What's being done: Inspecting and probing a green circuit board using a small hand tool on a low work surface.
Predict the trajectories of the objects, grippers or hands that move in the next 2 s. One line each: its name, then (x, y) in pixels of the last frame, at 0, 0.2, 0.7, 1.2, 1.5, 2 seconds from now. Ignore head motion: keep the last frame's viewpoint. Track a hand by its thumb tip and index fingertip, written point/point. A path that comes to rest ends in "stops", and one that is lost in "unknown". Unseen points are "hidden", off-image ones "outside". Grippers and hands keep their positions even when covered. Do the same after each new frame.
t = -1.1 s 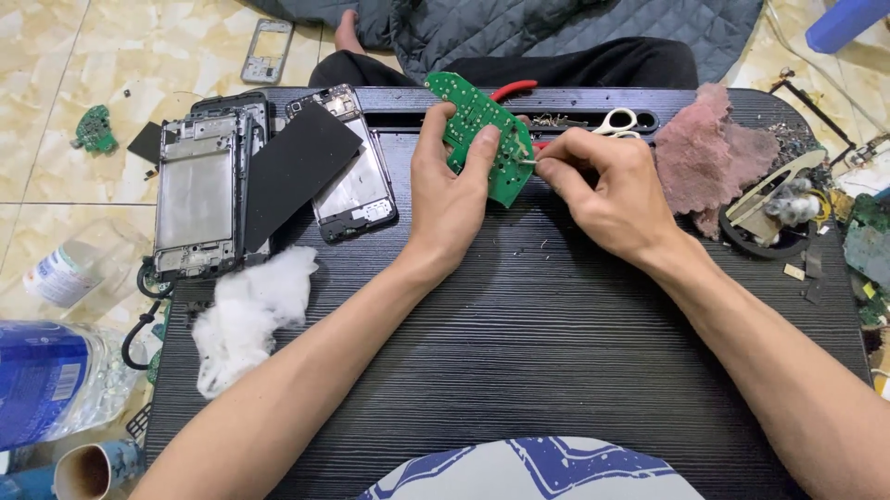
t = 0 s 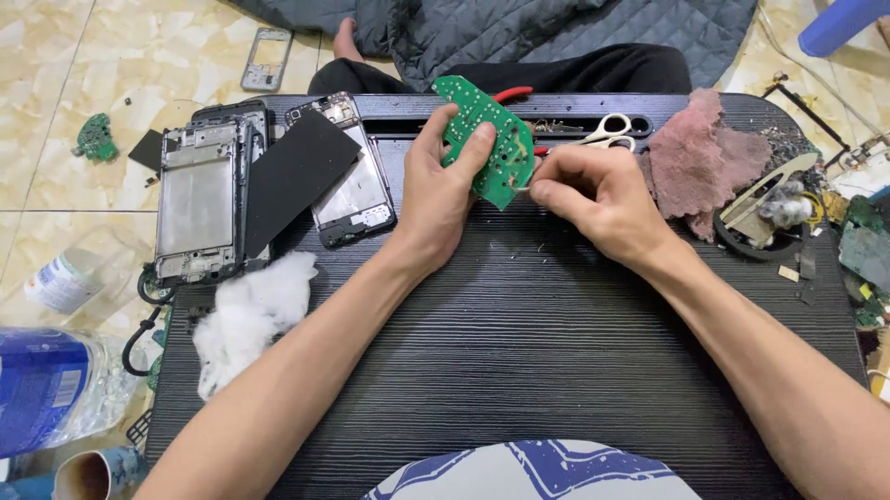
small thin metal tool: (526, 189) (528, 173) (523, 162) (524, 163) (537, 145) (532, 155)
left hand: (490, 123)/(466, 100) (488, 124)/(457, 103) (495, 132)/(464, 107) (484, 126)/(451, 105) (485, 129)/(456, 107) (490, 139)/(452, 118)
right hand: (533, 193)/(531, 203) (539, 177)/(535, 186) (534, 162)/(531, 165) (537, 164)/(533, 173) (550, 149)/(541, 146) (540, 153)/(538, 146)

